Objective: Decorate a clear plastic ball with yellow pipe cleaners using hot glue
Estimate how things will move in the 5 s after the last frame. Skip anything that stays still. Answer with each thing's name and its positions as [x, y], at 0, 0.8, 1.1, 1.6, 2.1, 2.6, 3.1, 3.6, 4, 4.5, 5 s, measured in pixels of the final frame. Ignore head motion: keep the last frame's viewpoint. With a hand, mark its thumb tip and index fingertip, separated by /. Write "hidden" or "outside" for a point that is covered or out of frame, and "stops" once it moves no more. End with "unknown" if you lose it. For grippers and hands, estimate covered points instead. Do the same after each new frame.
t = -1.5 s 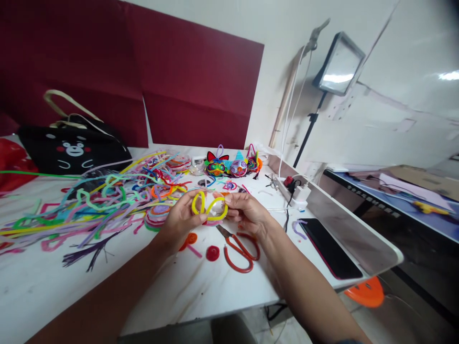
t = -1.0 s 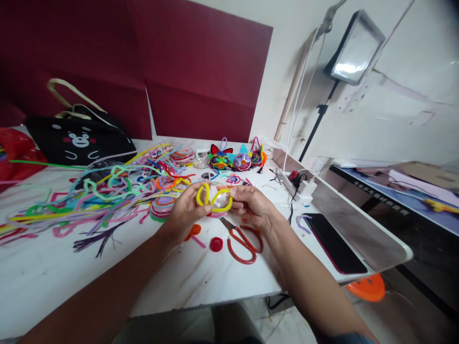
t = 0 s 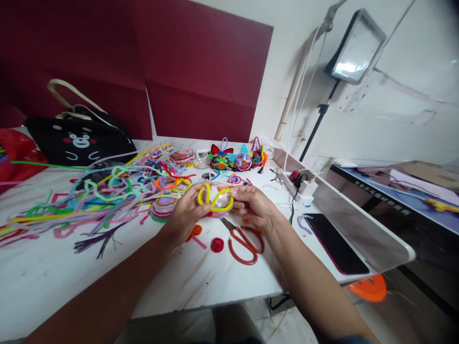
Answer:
clear plastic ball with pipe cleaner decorations: [214, 201] [213, 200] [213, 201] [207, 196] stops
short yellow pipe cleaner: [224, 201] [222, 198] [223, 197] [240, 176] hidden hidden hidden [238, 195] stops
yellow hot glue gun: hidden [245, 212] [245, 212] [245, 212] [245, 212] [241, 213] [242, 206] [235, 188] [232, 196] [227, 204] [226, 206]
left hand: [212, 205]/[210, 185] [209, 198]/[207, 188] [211, 197]/[208, 187] [206, 192]/[200, 188] [204, 193]/[197, 190] [203, 193]/[196, 192] [204, 194]/[201, 190] [203, 193]/[198, 192] [206, 195]/[201, 190] stops
right hand: [229, 193]/[231, 196] [227, 187]/[227, 191] [225, 188]/[229, 191] [251, 175]/[252, 176] [255, 186]/[257, 185] [249, 224]/[256, 217] [254, 212]/[258, 215] [253, 203]/[259, 204] [249, 215]/[254, 205] [243, 223]/[244, 220] [243, 225]/[246, 225]

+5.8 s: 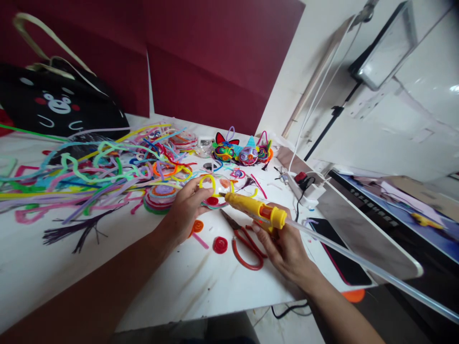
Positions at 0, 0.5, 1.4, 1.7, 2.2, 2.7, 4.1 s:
right hand: [256, 229]/[255, 227] [256, 229]/[254, 224] [258, 231]/[256, 221] [259, 230]/[257, 221] [258, 228]/[258, 214] [258, 231]/[257, 217] [262, 223]/[261, 215]

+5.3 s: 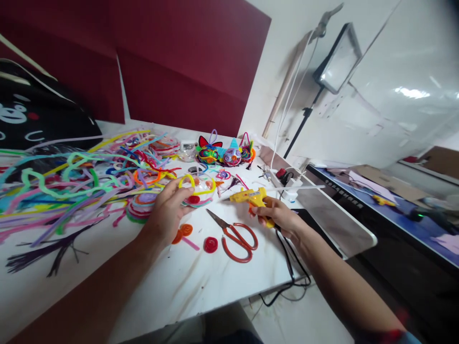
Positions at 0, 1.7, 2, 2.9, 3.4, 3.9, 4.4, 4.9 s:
short yellow pipe cleaner: hidden [225, 182] [222, 185] [218, 187] [197, 211] [197, 204] [213, 181] [212, 182]
yellow hot glue gun: [253, 199] [247, 219] stops
right hand: [250, 210]/[254, 209] [224, 179]/[227, 182] [219, 183]/[226, 185] [207, 193]/[218, 194] [171, 225]/[192, 212] [187, 207]/[195, 205] [206, 179]/[215, 182] [205, 182]/[213, 183]

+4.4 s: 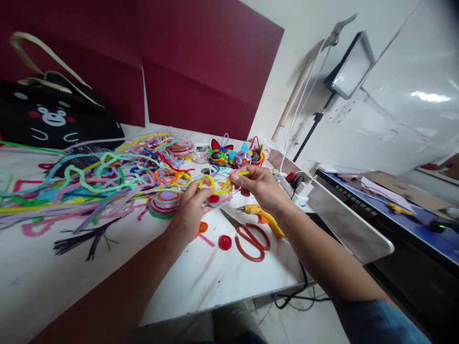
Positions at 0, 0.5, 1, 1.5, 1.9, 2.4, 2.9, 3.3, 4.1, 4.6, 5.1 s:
clear plastic ball with pipe cleaner decorations: [215, 191] [215, 190] [216, 189] [216, 190] [215, 190] [215, 190] [214, 190] [217, 191] [222, 192] stops
left hand: [217, 189]/[214, 180] [217, 189]/[214, 182] [216, 189]/[213, 181] [224, 190]/[216, 181] [225, 190]/[215, 181] [223, 190]/[214, 181] [223, 190]/[212, 181] [225, 194]/[215, 181] [229, 197]/[216, 183] stops
right hand: [229, 177]/[234, 181] [226, 180]/[231, 182] [223, 180]/[230, 183] [221, 179]/[229, 182] [219, 180]/[227, 181] [217, 179]/[226, 178] [215, 184]/[228, 178] [220, 186]/[233, 175] [222, 187]/[235, 175] [225, 189]/[237, 177] [228, 188]/[236, 177]

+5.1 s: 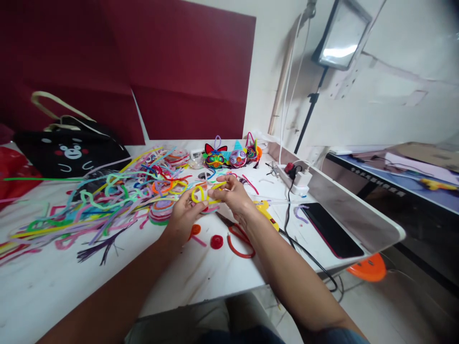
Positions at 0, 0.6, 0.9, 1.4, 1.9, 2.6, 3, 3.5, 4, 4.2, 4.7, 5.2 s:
short yellow pipe cleaner: [215, 187] [215, 188] [214, 188] [214, 188] [215, 187] [214, 187] [212, 186] [211, 184] [209, 182] [209, 183] [207, 184] [203, 182]
left hand: [211, 202]/[205, 190] [210, 202]/[203, 189] [210, 202]/[203, 188] [210, 202]/[202, 189] [210, 202]/[203, 188] [209, 202]/[203, 190] [208, 200]/[201, 189] [207, 199]/[199, 190] [205, 197]/[198, 188] [205, 197]/[197, 186] [204, 197]/[196, 189] [200, 194]/[193, 188]

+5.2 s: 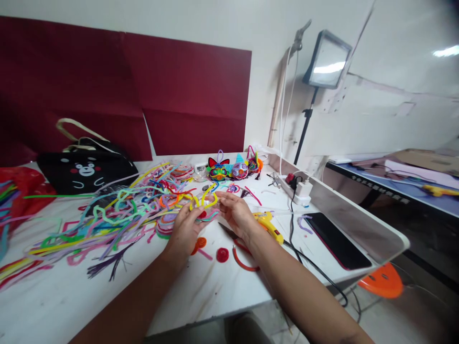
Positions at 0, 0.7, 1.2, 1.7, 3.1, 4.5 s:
short yellow pipe cleaner: [209, 195] [210, 198] [210, 198] [214, 201] [212, 208] [218, 203]
left hand: [206, 207]/[200, 201] [206, 208]/[200, 202] [200, 206]/[201, 197] [198, 203]/[199, 199] [207, 209]/[204, 203] [196, 203]/[200, 199]
right hand: [218, 200]/[216, 194] [217, 204]/[217, 194] [219, 204]/[219, 193] [222, 205]/[221, 192] [218, 210]/[217, 196] [223, 205]/[223, 191]

